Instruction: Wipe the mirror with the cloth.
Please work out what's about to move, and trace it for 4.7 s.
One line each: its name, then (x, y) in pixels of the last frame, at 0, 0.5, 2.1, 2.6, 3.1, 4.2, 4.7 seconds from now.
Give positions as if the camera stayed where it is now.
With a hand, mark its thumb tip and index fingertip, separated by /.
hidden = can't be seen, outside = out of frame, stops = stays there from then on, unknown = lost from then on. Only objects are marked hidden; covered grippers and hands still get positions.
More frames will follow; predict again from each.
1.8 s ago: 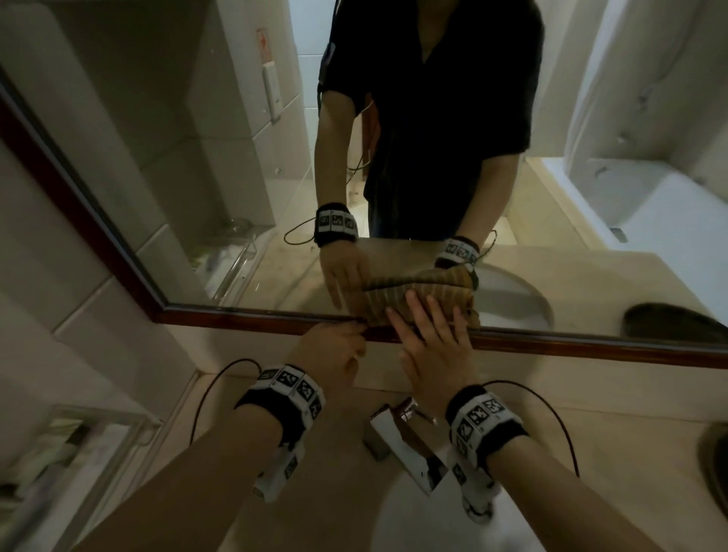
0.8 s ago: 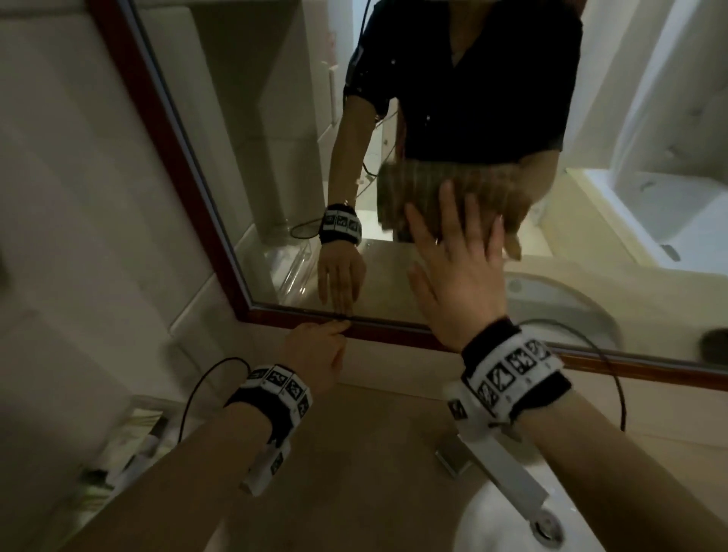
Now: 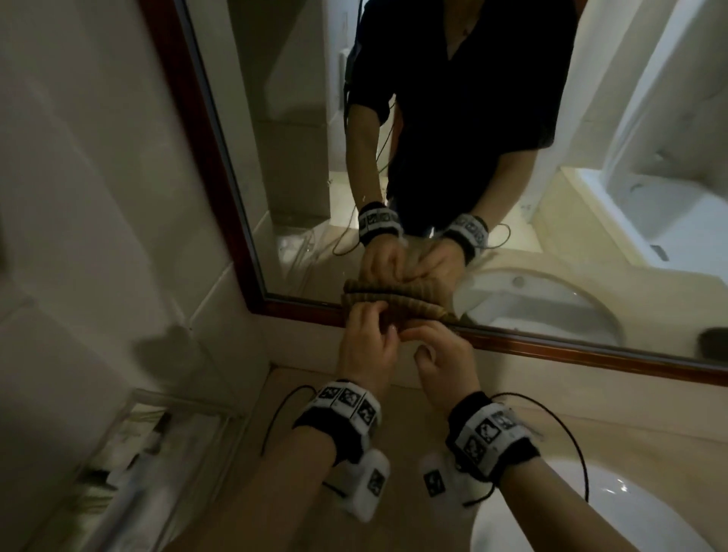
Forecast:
brown striped cloth: (395, 304) (380, 298) (403, 212) (450, 170) outside (438, 195) (403, 138)
left hand: (397, 325)/(386, 307) (408, 312)/(361, 302) (435, 237)/(394, 210) (484, 209)/(452, 172) outside (470, 231)/(438, 202) (444, 156)/(380, 145)
right hand: (422, 349)/(401, 337) (454, 335)/(444, 347) (459, 336)/(451, 339) (457, 333)/(453, 336) (456, 340)/(467, 334) (457, 341)/(457, 341) (434, 335)/(472, 325)

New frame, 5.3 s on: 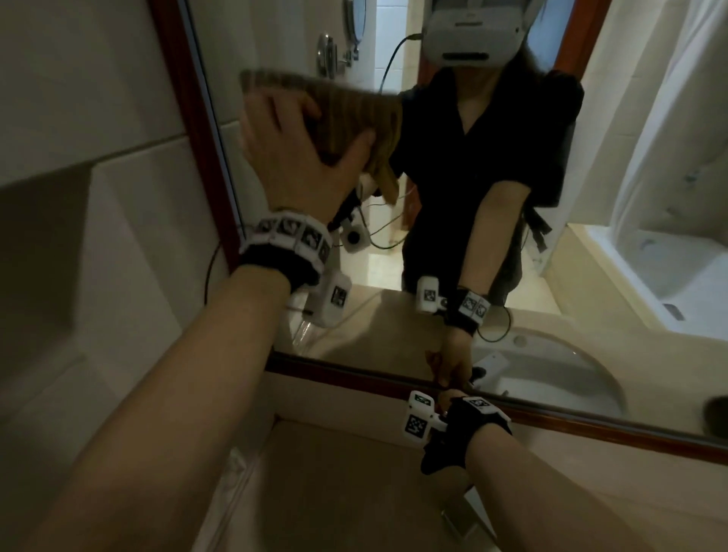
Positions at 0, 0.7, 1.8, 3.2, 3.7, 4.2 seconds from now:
brown striped cloth: (328, 122) (331, 118) (332, 306) (249, 78) (272, 261) (284, 356)
left hand: (367, 131)/(307, 125) (374, 115)/(310, 119) (309, 287)/(310, 280) outside unknown
right hand: (408, 437)/(443, 392) (418, 458)/(438, 406) (345, 369)/(319, 327) (215, 177)/(208, 108) unknown

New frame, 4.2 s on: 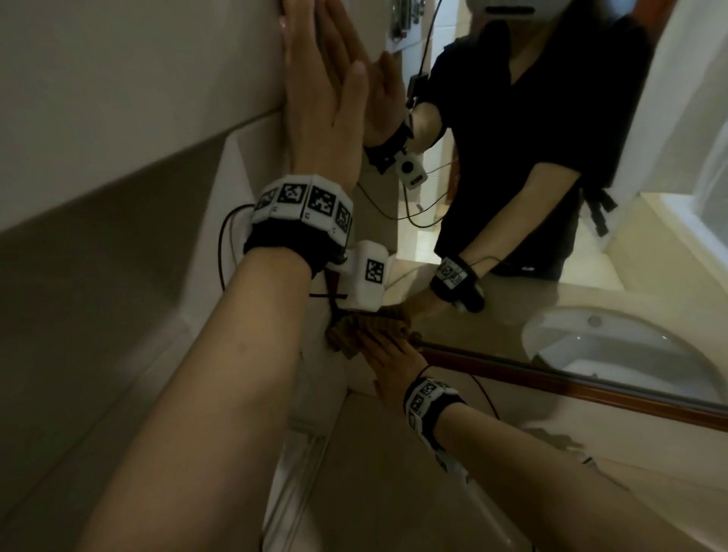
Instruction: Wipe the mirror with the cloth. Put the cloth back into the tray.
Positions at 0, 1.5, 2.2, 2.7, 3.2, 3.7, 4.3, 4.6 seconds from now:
brown striped cloth: (366, 331) (521, 83) (525, 235) (612, 250) outside (572, 62) (521, 204) (499, 276)
left hand: (368, 46)/(317, 5) (356, 78)/outside (362, 72)/outside (549, 170)/(544, 77) (560, 211)/(584, 146) (552, 135)/(543, 49) (452, 254)/(498, 202) (474, 278)/(487, 271)
right hand: (376, 374)/(361, 337) (483, 196)/(483, 121) (531, 318)/(513, 258) (588, 337)/(580, 278) (690, 144)/outside (549, 188)/(536, 104) (560, 239)/(547, 199) (532, 305)/(522, 284)

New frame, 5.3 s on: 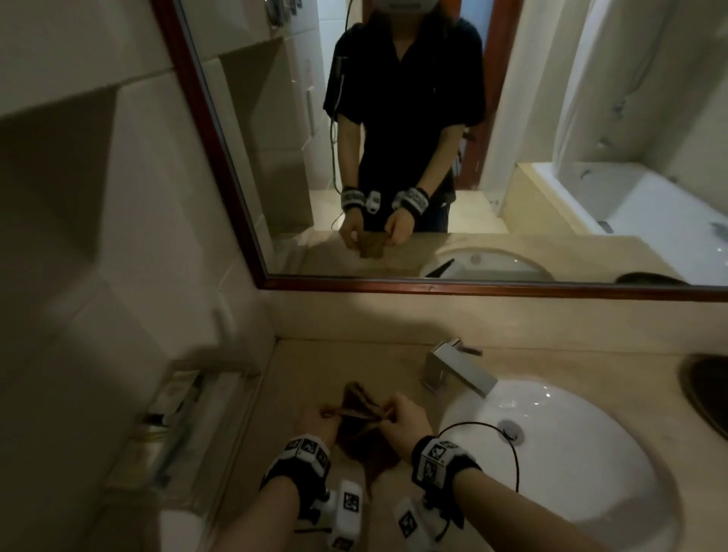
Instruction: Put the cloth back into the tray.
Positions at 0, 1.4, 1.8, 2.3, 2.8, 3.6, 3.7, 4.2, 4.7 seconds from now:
brown striped cloth: (362, 430) (359, 430) (338, 408) (333, 379) (346, 451) (344, 424) (346, 423) (344, 428) (350, 442)
left hand: (336, 421)/(341, 423) (294, 398)/(280, 414) (263, 367)/(260, 364) (258, 400)/(257, 393) (278, 517)/(271, 516) (268, 415)/(270, 411) (271, 416)/(274, 407) (288, 419)/(285, 411) (285, 474)/(287, 461)
right hand: (384, 421)/(382, 415) (394, 368)/(409, 392) (407, 352)/(400, 348) (412, 368)/(406, 367) (433, 494)/(430, 490) (402, 383)/(399, 383) (401, 385)/(398, 379) (393, 394)/(396, 390) (407, 439)/(407, 427)

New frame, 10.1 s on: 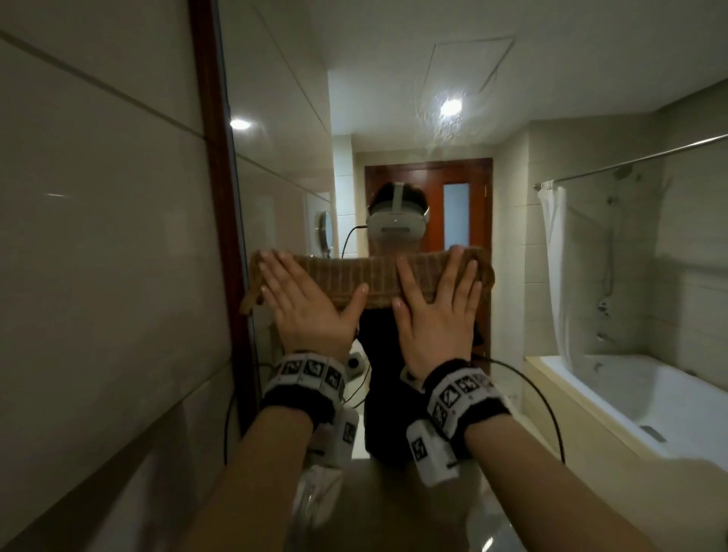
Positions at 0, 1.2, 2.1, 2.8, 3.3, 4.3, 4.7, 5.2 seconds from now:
brown striped cloth: (371, 280) (398, 329) (392, 215) (381, 354) (371, 188) (379, 247) (410, 356) (488, 348)
left hand: (364, 283)/(281, 256) (391, 337)/(309, 320) (388, 221)/(297, 193) (377, 366)/(296, 340) (364, 195)/(276, 162) (375, 254)/(288, 228) (411, 371)/(329, 348) (490, 356)/(400, 328)
right hand: (398, 296)/(408, 254) (430, 335)/(474, 301) (423, 218)/(485, 187) (404, 361)/(456, 324) (397, 193)/(459, 151) (405, 250)/(460, 210) (435, 363)/(486, 323) (512, 358)/(574, 319)

